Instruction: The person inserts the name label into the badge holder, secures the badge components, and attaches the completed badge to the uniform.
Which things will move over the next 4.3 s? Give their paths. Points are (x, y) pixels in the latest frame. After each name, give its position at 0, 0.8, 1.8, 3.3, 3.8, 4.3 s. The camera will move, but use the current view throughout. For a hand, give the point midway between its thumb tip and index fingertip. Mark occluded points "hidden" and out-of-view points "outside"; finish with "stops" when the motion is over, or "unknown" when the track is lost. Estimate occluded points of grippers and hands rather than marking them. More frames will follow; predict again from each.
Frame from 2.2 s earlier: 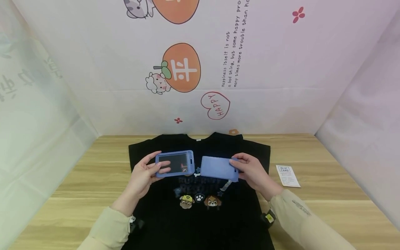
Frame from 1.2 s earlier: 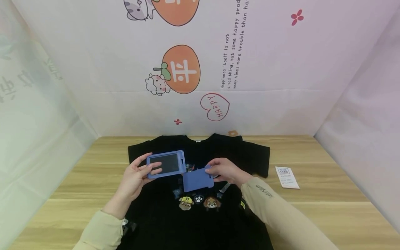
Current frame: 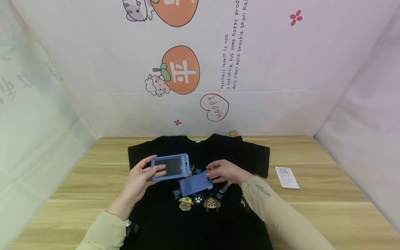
blue badge holder frame with clear window: (171, 167) (175, 168) (183, 169) (192, 172) (194, 174) (195, 176)
left hand: (161, 161) (165, 161) (174, 162) (183, 164) (185, 165) (187, 166)
right hand: (211, 171) (217, 164) (260, 158) (287, 171) (287, 174) (287, 175)

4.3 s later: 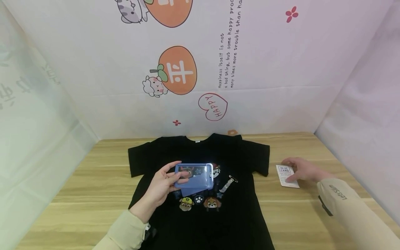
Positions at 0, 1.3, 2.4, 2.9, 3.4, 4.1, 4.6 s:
blue badge holder frame with clear window: (194, 176) (196, 177) (197, 177) (200, 176) (202, 174) (207, 172) (211, 171)
white printed ID name label: (288, 176) (283, 183) (275, 178) (266, 182) (255, 179) (239, 164) (230, 163)
left hand: (186, 166) (187, 167) (188, 167) (190, 166) (193, 166) (197, 164) (201, 163)
right hand: (288, 173) (286, 178) (279, 171) (268, 174) (261, 170) (250, 157) (243, 155)

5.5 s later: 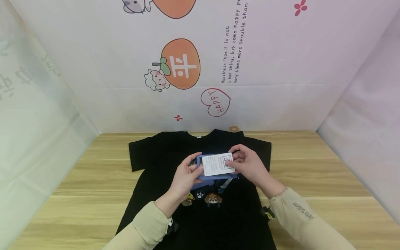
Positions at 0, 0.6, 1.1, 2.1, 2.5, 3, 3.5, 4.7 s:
blue badge holder frame with clear window: (216, 167) (218, 168) (217, 168) (211, 168) (199, 169) (186, 168) (174, 169) (164, 169)
white printed ID name label: (219, 165) (217, 166) (216, 167) (209, 168) (197, 169) (184, 168) (171, 168) (162, 168)
left hand: (206, 159) (207, 160) (207, 159) (201, 160) (190, 160) (177, 160) (164, 161) (153, 161)
right hand: (231, 157) (229, 160) (231, 160) (225, 162) (226, 158) (225, 158) (221, 157) (210, 168)

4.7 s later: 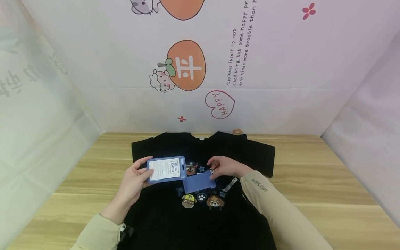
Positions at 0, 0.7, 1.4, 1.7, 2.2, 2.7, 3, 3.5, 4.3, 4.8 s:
blue badge holder frame with clear window: (166, 169) (168, 170) (170, 170) (171, 170) (170, 170) (170, 170) (172, 169) (175, 170) (186, 172) (193, 172)
blue badge holder back plate: (199, 182) (200, 182) (199, 182) (199, 183) (197, 181) (197, 180) (199, 178) (212, 171) (223, 161) (224, 163)
white printed ID name label: (164, 169) (166, 169) (168, 170) (169, 170) (168, 169) (169, 169) (170, 169) (173, 170) (184, 171) (191, 171)
left hand: (156, 162) (158, 163) (159, 163) (160, 163) (160, 162) (160, 163) (161, 162) (165, 163) (176, 164) (183, 164)
right hand: (213, 171) (210, 178) (210, 181) (209, 182) (207, 178) (208, 174) (209, 170) (224, 162) (237, 155) (238, 157)

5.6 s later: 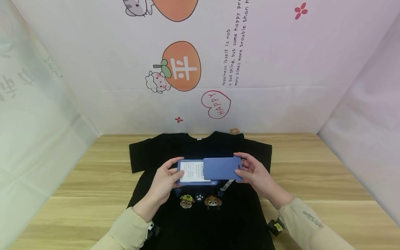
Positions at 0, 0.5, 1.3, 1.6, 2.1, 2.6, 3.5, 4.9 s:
blue badge holder back plate: (223, 169) (226, 171) (229, 172) (229, 172) (230, 173) (229, 175) (226, 175) (217, 176)
right hand: (239, 162) (241, 165) (243, 167) (244, 167) (245, 168) (244, 169) (240, 170) (231, 170)

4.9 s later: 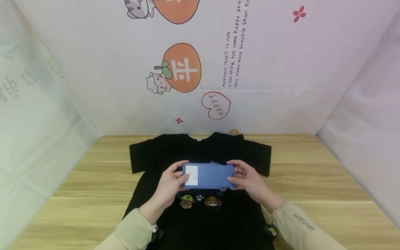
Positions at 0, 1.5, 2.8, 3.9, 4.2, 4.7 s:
blue badge holder back plate: (217, 176) (211, 175) (212, 175) (211, 175) stops

